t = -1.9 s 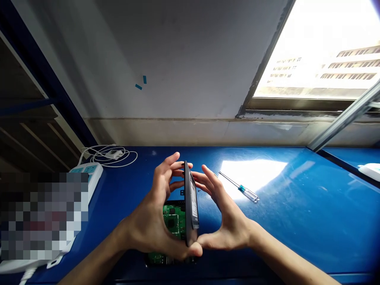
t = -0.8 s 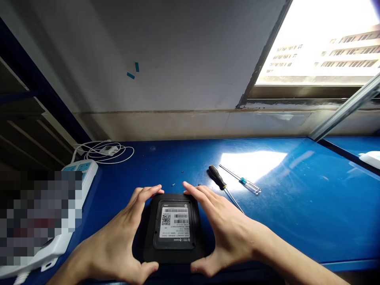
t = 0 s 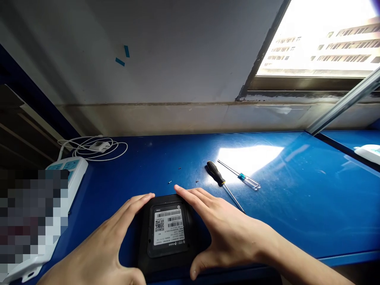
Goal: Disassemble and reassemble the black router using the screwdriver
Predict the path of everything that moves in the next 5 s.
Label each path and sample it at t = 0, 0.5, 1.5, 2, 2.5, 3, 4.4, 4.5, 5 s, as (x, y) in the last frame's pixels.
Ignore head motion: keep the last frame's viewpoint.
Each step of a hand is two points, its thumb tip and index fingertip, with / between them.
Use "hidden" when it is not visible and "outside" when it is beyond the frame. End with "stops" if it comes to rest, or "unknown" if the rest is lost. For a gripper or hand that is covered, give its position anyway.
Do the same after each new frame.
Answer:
black and yellow screwdriver: (221, 181) (221, 181) (224, 188) (219, 150) (199, 156) (204, 157) (206, 172) (207, 172) (218, 161)
small screw: (179, 168) (179, 168) (179, 168) (179, 168) (179, 168) (179, 177) (182, 202) (182, 202) hidden
left hand: (133, 269)/(149, 197) (142, 264)/(155, 204) (152, 253)/(157, 202) (152, 254)/(155, 207) (154, 261)/(155, 211) (154, 263)/(154, 211) (158, 272)/(157, 206) (160, 269)/(157, 206) (158, 257)/(155, 208)
right hand: (191, 280)/(173, 185) (189, 279)/(168, 190) (205, 170)/(207, 160) (226, 139)/(232, 124) (204, 151)/(213, 140) (210, 149)/(219, 139) (211, 164)/(213, 148) (213, 163)/(215, 147) (221, 154)/(227, 138)

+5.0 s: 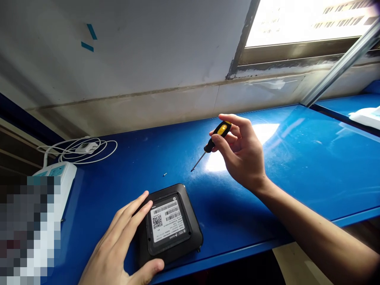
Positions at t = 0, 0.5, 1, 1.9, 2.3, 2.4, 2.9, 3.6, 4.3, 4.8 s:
black and yellow screwdriver: (211, 145) (211, 144) (199, 172) (196, 176) (195, 176) (196, 175) (193, 154) (178, 181) (172, 186) (173, 186)
small screw: (192, 170) (193, 170) (190, 222) (187, 229) (188, 230) hidden hidden hidden hidden hidden
small screw: (164, 174) (164, 174) (164, 174) (164, 174) (164, 174) (164, 174) (165, 175) (158, 229) (152, 234) (151, 233)
left hand: (160, 250)/(152, 202) (162, 263)/(154, 203) (157, 248)/(147, 198) (161, 255)/(154, 204) (160, 249)/(153, 203) (160, 249)/(154, 202) (161, 258)/(146, 200) (166, 259)/(144, 197) (165, 261)/(146, 204) (157, 265)/(140, 232)
right hand: (212, 137)/(218, 118) (212, 136)/(218, 118) (203, 151)/(197, 137) (197, 158)/(192, 144) (192, 158)/(189, 144) (193, 157)/(189, 142) (198, 146)/(207, 137) (184, 163)/(185, 153) (179, 171)/(180, 159) (181, 171)/(182, 158)

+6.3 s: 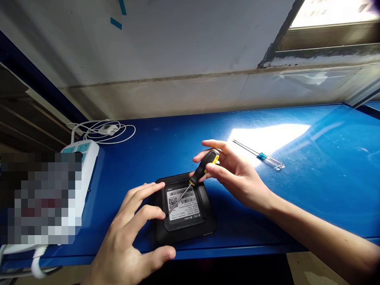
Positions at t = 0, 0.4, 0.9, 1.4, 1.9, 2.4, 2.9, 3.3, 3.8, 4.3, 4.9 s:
black router cover with white label: (183, 206) (183, 205) (182, 206) (181, 206) (180, 206) (179, 206) (180, 206) (179, 205) (179, 206) (183, 192) (188, 179)
black and yellow screwdriver: (197, 177) (201, 172) (224, 153) (225, 153) (228, 152) (226, 153) (227, 153) (228, 153) (225, 152) (235, 156) (236, 155)
left hand: (175, 247)/(163, 221) (174, 239)/(164, 223) (176, 242)/(165, 199) (167, 235)/(156, 177) (168, 232)/(159, 178) (169, 231)/(158, 178) (169, 231)/(158, 178) (169, 231)/(157, 178) (172, 233)/(158, 179) (176, 216)/(164, 165) (182, 203)/(178, 156)
right hand: (207, 164)/(203, 145) (211, 156)/(210, 141) (230, 139)/(237, 121) (231, 144)/(242, 121) (242, 137)/(237, 120) (248, 137)/(239, 115) (250, 137)/(241, 116) (250, 137)/(242, 113) (232, 143)/(240, 113) (240, 140)/(246, 112) (239, 143)/(249, 112)

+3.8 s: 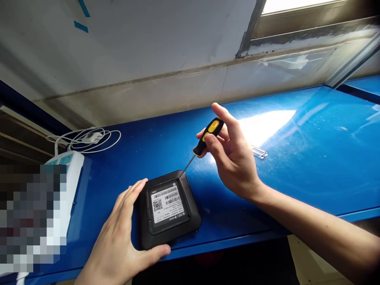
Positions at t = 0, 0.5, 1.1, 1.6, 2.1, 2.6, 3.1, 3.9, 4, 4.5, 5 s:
black router cover with white label: (167, 206) (170, 191) (174, 178) (175, 178) (174, 178) (175, 177) (174, 177) (175, 177) (175, 177) (183, 183) (184, 183)
black and yellow screwdriver: (200, 147) (209, 150) (209, 149) (210, 148) (209, 148) (212, 149) (213, 149) (211, 147) (212, 146) (192, 154) (189, 156)
left hand: (162, 233)/(143, 182) (165, 216)/(148, 167) (171, 203)/(162, 156) (172, 204)/(160, 159) (172, 201)/(161, 155) (173, 201)/(162, 156) (172, 202)/(161, 157) (173, 202)/(161, 157) (173, 203)/(162, 157) (181, 213)/(169, 160) (182, 213)/(170, 161)
right hand: (206, 137)/(210, 106) (211, 133)/(215, 105) (210, 136)/(215, 104) (212, 133)/(215, 106) (219, 125)/(214, 109) (219, 124)/(213, 109) (215, 125)/(213, 108) (208, 129)/(213, 109) (210, 126)/(215, 109) (194, 144)/(203, 124) (206, 140)/(198, 121)

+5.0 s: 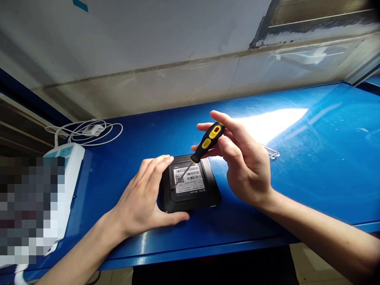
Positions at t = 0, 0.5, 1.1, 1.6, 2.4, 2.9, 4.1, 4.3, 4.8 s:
black and yellow screwdriver: (198, 154) (201, 155) (203, 158) (203, 157) (205, 151) (230, 130) stops
right hand: (218, 137)/(210, 116) (214, 137)/(209, 116) (211, 140)/(208, 116) (212, 142)/(209, 113) (212, 137)/(216, 110) (240, 113)/(250, 91) (240, 110)/(242, 93) (245, 108)/(244, 92) (248, 106)/(246, 96)

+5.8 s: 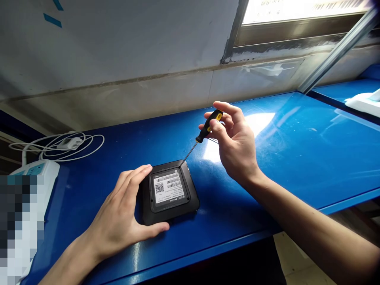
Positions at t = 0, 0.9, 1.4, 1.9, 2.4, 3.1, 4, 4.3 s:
black and yellow screwdriver: (202, 135) (197, 153) (200, 151) (201, 153) (199, 153) (200, 151) (175, 162) (172, 164)
left hand: (165, 216)/(153, 168) (163, 210)/(147, 164) (162, 210)/(147, 164) (161, 209)/(147, 164) (163, 209)/(148, 165) (164, 210)/(148, 164) (165, 212)/(153, 166) (166, 214)/(152, 167)
right hand: (209, 120)/(214, 106) (193, 137)/(203, 120) (207, 128)/(204, 118) (210, 126)/(204, 118) (206, 128)/(202, 117) (206, 129)/(199, 109) (184, 151)/(187, 133) (177, 162)/(180, 134)

